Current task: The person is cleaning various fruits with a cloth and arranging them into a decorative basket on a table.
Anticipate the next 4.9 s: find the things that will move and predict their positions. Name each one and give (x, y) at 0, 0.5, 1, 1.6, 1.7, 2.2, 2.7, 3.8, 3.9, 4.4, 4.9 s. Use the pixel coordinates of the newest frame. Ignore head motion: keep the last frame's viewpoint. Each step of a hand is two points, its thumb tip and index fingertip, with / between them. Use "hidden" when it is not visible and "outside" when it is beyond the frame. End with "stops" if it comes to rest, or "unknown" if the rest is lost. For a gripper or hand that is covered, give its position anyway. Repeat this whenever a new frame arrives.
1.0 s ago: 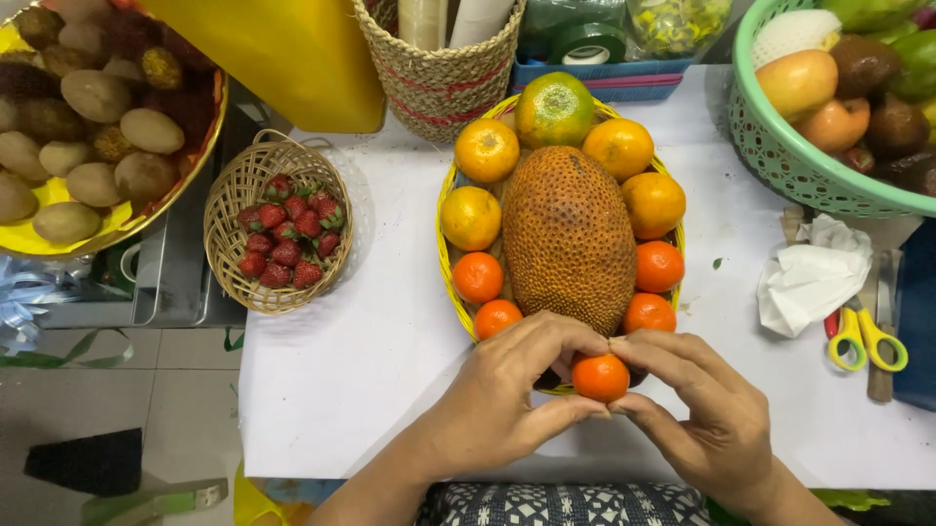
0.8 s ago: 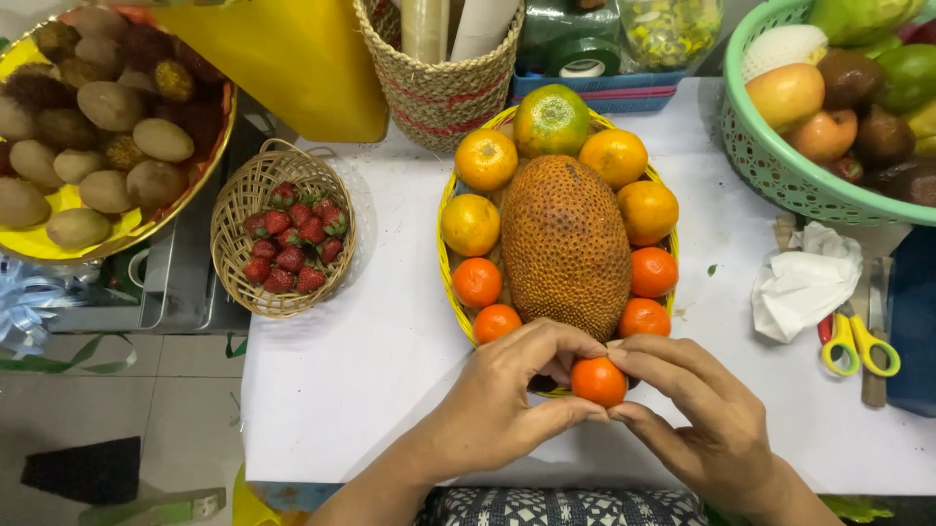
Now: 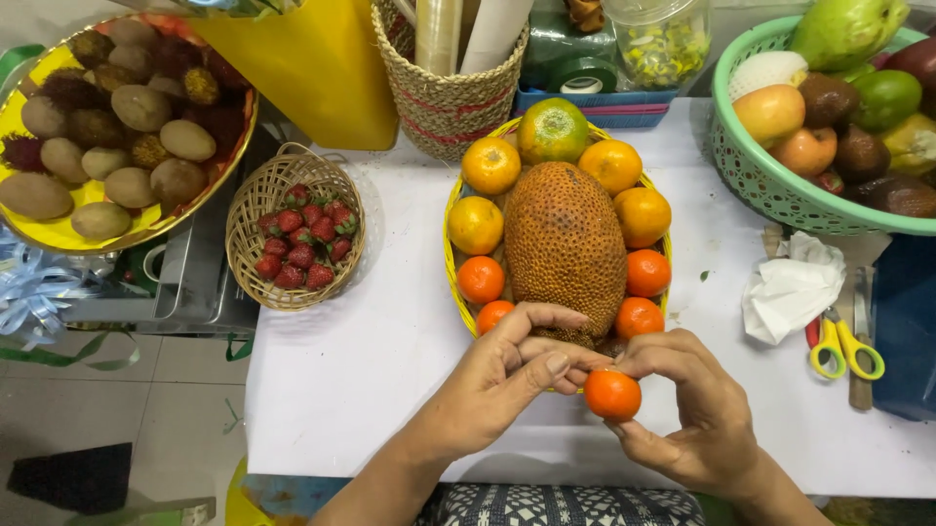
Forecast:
small orange tangerine: (613, 394) (608, 381) (600, 410) (586, 366) (584, 362) stops
left hand: (566, 364)/(589, 329) (578, 379)/(597, 348) (592, 436)/(583, 384) (565, 389)/(558, 346) (562, 382)/(556, 341) (565, 379)/(563, 330) (576, 376)/(559, 339) (576, 372)/(566, 335) (575, 372)/(565, 335) (576, 375)/(569, 319) (571, 376)/(566, 327)
right hand: (611, 414)/(626, 368) (607, 393)/(636, 361) (608, 435)/(608, 380) (593, 389)/(593, 344) (591, 385)/(593, 342) (591, 381)/(598, 340) (595, 380)/(610, 334) (592, 370)/(591, 337) stops

